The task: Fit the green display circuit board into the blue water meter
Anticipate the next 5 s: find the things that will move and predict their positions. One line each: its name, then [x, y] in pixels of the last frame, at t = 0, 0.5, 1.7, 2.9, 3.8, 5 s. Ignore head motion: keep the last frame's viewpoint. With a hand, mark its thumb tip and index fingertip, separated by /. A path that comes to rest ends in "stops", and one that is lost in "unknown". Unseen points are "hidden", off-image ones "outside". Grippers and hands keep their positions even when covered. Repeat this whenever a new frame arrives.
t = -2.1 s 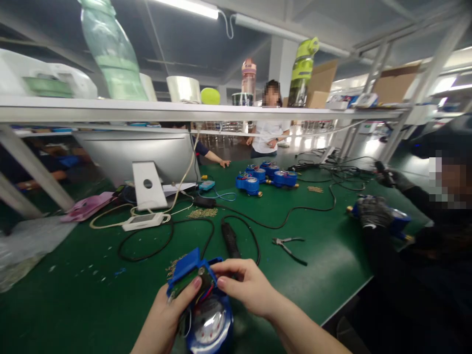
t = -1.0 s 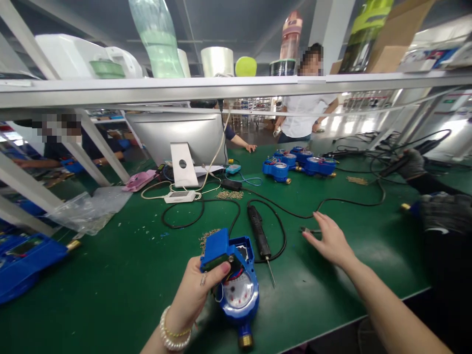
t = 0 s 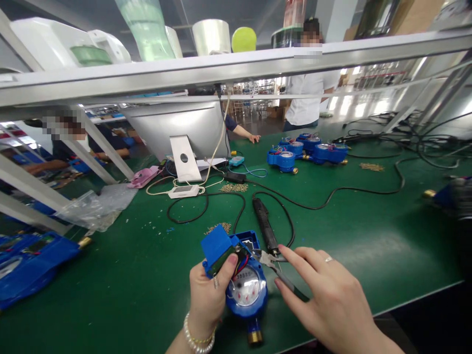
green display circuit board in blue holder: [218, 252] [219, 253] [217, 252] [218, 223] [212, 221] [217, 227]
dark-handled cutting pliers: [280, 271] [279, 273] [273, 270] [315, 239] stops
left hand: [236, 256]/[236, 258] [237, 258]/[235, 259] [231, 255]/[230, 249] [231, 233]/[229, 230] [218, 227]/[222, 228] [222, 226]/[229, 225]
right hand: [284, 274]/[281, 247] [282, 277]/[280, 250] [276, 277]/[276, 250] [261, 249]/[256, 239] [248, 230]/[248, 234] [248, 234]/[244, 225]

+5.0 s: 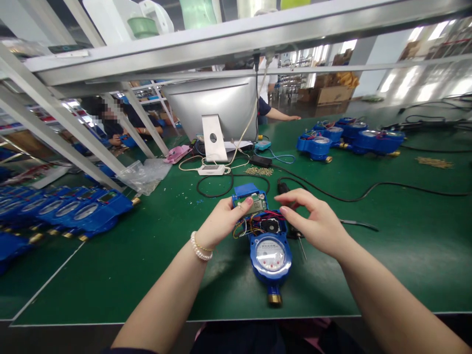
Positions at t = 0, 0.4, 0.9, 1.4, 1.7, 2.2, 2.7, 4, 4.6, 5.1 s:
green display circuit board in blue holder: [250, 200] [270, 208] [278, 215] stops
left hand: [256, 199]/[260, 201] [271, 210]/[269, 212] [260, 229]/[258, 224] [263, 232]/[265, 232] [256, 225]/[259, 230] [263, 228]/[260, 228] [261, 230]/[260, 229] [258, 234]/[255, 236] [260, 236]/[257, 238] [258, 233]/[258, 244]
right hand: [281, 210]/[276, 201] [274, 222]/[272, 194] [280, 228]/[282, 199] [279, 228]/[281, 201] [279, 229]/[281, 201] [281, 229]/[282, 201] [280, 230]/[282, 202] [279, 230]/[282, 201] stops

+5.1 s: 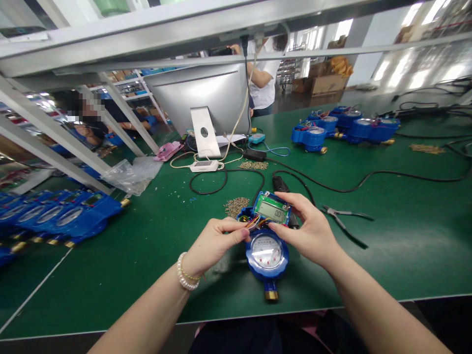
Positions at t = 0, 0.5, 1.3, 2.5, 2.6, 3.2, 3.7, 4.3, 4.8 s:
green display circuit board in blue holder: [271, 209] [268, 210] [266, 213] [262, 215] [262, 216] [266, 226] [266, 224] stops
left hand: [251, 230]/[252, 241] [251, 223]/[257, 225] [253, 220]/[256, 221] [260, 233]/[258, 201] [260, 233]/[258, 201] [261, 242]/[262, 205] [259, 241]/[262, 202] [260, 240]/[262, 198] [259, 240]/[262, 197]
right hand: [272, 222]/[275, 196] [270, 224]/[269, 197] [268, 227]/[263, 203] [268, 230]/[259, 199] [267, 231]/[258, 198] [274, 240]/[266, 207] [274, 239]/[270, 240] stops

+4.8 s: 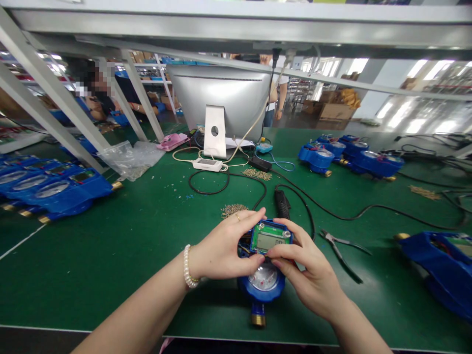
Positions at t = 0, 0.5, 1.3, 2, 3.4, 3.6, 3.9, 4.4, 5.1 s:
green display circuit board in blue holder: [271, 239] [270, 239] [271, 236] [271, 238] [270, 226] [266, 223] [260, 225] [260, 225] [259, 230]
left hand: [259, 257]/[270, 211] [258, 254]/[272, 215] [261, 253]/[271, 215] [263, 252]/[273, 218] [269, 247]/[273, 209] [267, 245]/[265, 206] [262, 255]/[257, 211] [260, 252]/[255, 210] [257, 245]/[258, 214]
right hand: [278, 259]/[268, 257] [277, 258]/[268, 256] [279, 255]/[271, 253] [280, 254]/[271, 254] [284, 245]/[277, 236] [280, 244]/[286, 216] [264, 242]/[273, 206] [265, 244]/[272, 209] [269, 249]/[269, 235]

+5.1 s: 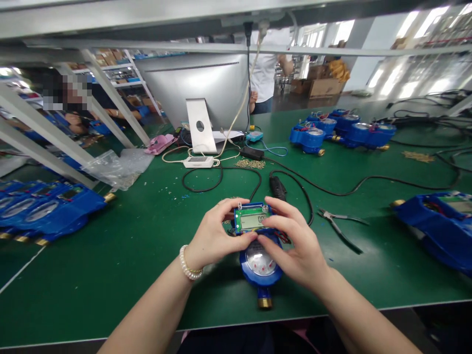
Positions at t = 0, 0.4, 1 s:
right hand: [265, 236]/[262, 222] [270, 239]/[263, 236] [271, 239]/[261, 237]

